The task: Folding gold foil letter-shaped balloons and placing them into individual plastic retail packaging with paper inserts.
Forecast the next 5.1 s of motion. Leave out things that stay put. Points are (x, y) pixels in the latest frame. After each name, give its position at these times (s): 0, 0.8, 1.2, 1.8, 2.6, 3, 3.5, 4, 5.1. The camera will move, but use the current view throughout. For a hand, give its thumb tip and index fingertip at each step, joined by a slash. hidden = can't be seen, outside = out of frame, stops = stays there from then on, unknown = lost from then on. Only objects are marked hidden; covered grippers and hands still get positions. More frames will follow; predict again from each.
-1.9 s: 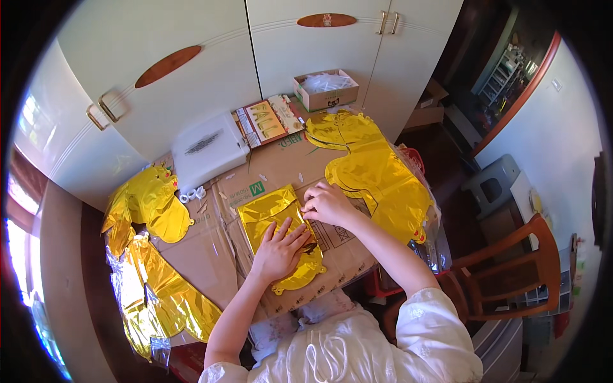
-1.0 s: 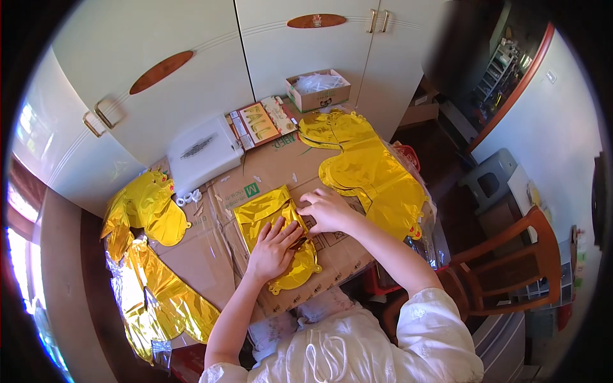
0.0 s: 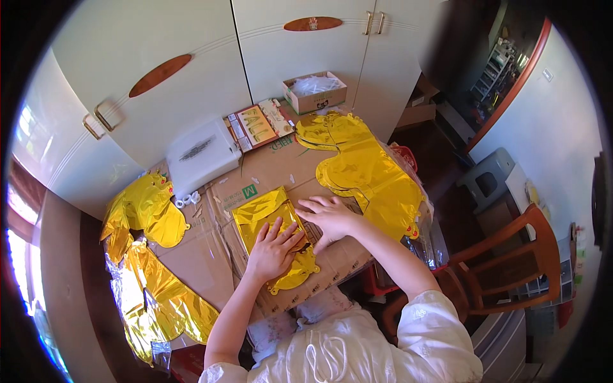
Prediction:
folded gold foil balloon: (274, 237) (275, 236) (276, 237) (278, 240) (288, 268) (294, 275) (292, 273) (284, 260) (284, 257)
left hand: (294, 252)/(303, 230) (295, 254)/(303, 229) (304, 258)/(295, 229) (230, 270)/(235, 255) (274, 319)/(270, 292) (280, 312)/(282, 298) (277, 308)/(279, 299) (272, 291)/(269, 296) (315, 295)/(296, 272)
right hand: (316, 247)/(300, 212) (317, 251)/(298, 214) (318, 251)/(302, 228) (321, 254)/(304, 226) (339, 291)/(315, 255) (338, 283)/(319, 274) (333, 271)/(321, 270) (320, 265)/(325, 261) (316, 258)/(325, 260)

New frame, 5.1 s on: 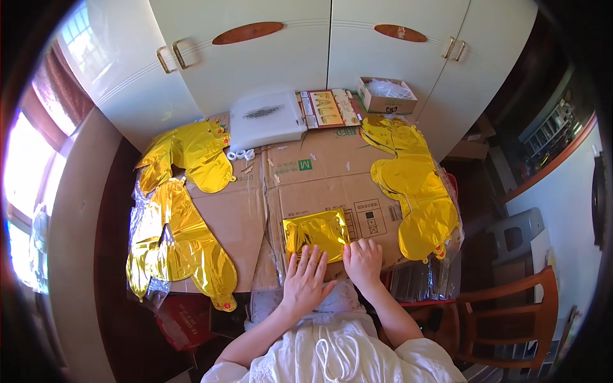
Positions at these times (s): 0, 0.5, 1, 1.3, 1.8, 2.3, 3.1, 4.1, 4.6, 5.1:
right hand: (346, 247)/(353, 252) (346, 248)/(353, 254) (346, 249)/(353, 254) (348, 250)/(354, 253) (356, 249)/(361, 251) (352, 255)/(349, 246) (330, 253)/(321, 234) (318, 247)/(308, 228) (317, 252)/(307, 228) (317, 251)/(308, 227)

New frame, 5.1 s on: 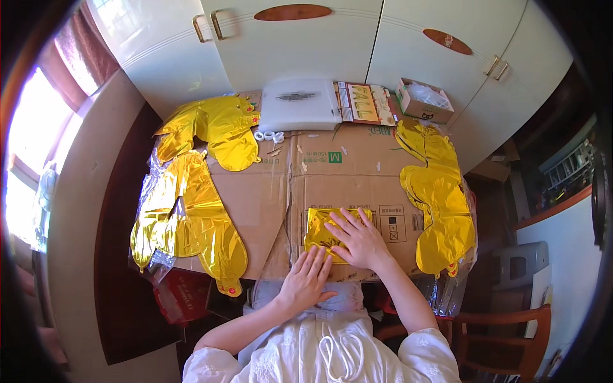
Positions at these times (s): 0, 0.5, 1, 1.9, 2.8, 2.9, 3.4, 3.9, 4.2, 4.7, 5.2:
folded gold foil balloon: (338, 236) (339, 235) (339, 235) (334, 235) (338, 216) stops
left hand: (334, 293)/(330, 259) (330, 291)/(322, 253) (312, 274)/(305, 238) (309, 230)/(313, 223) (352, 238)/(345, 202) (352, 239)/(345, 203) (350, 240)/(345, 204) (349, 239)/(343, 203) (349, 239)/(343, 203) (343, 233)/(350, 212) (346, 237)/(351, 213)
right hand: (333, 248)/(329, 222) (334, 247)/(332, 220) (333, 248)/(331, 221) (360, 242)/(359, 235) (365, 217)/(370, 205) (372, 219)/(376, 205) (376, 232)/(376, 227) (366, 224)/(369, 216) (364, 227)/(365, 219) (365, 226)/(369, 222) (366, 224)/(373, 220)

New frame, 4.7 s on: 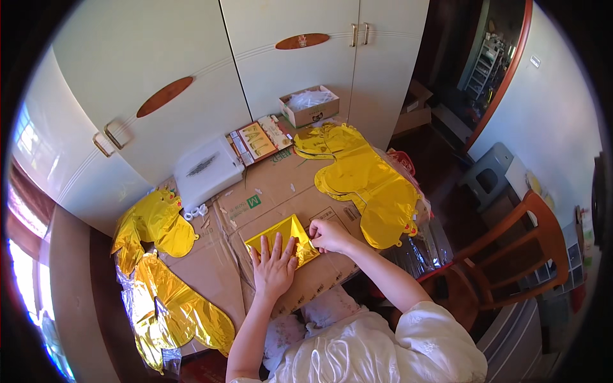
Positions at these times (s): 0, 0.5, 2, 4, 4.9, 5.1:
right hand: (311, 242)/(312, 236) (311, 240)/(315, 233) (305, 235)/(305, 227) (318, 251)/(322, 240) (284, 254)/(279, 227) (284, 256)/(280, 226)

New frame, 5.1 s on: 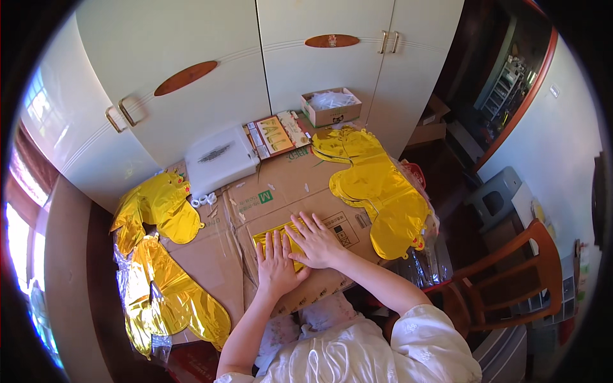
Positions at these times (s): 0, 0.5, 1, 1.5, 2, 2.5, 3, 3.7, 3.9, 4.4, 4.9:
left hand: (308, 265)/(283, 233) (295, 255)/(268, 228) (259, 241)/(237, 223) (250, 258)/(253, 246) (245, 260)/(258, 248) (257, 238)/(258, 229) (262, 244)/(263, 245) (264, 251)/(265, 248) (264, 251)/(263, 250) (268, 270)/(265, 261) (252, 268)/(253, 254)

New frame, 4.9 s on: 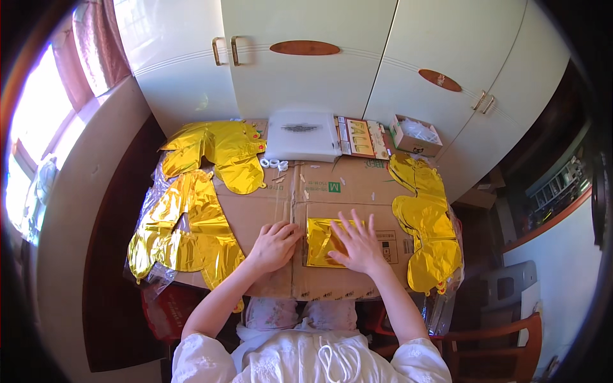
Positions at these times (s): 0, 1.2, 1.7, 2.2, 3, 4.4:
folded gold foil balloon: (338, 242) (337, 247) (334, 257) (331, 217) (338, 238) (344, 206)
left hand: (294, 245)/(301, 232) (302, 249)/(304, 237) (336, 303)/(335, 275) (340, 273)/(335, 241) (306, 231)/(302, 219) (323, 227)/(315, 208)
right hand: (327, 254)/(333, 220) (322, 244)/(325, 217) (323, 241)/(323, 226) (335, 203)/(332, 197) (332, 260)/(329, 251) (365, 215)/(378, 188)

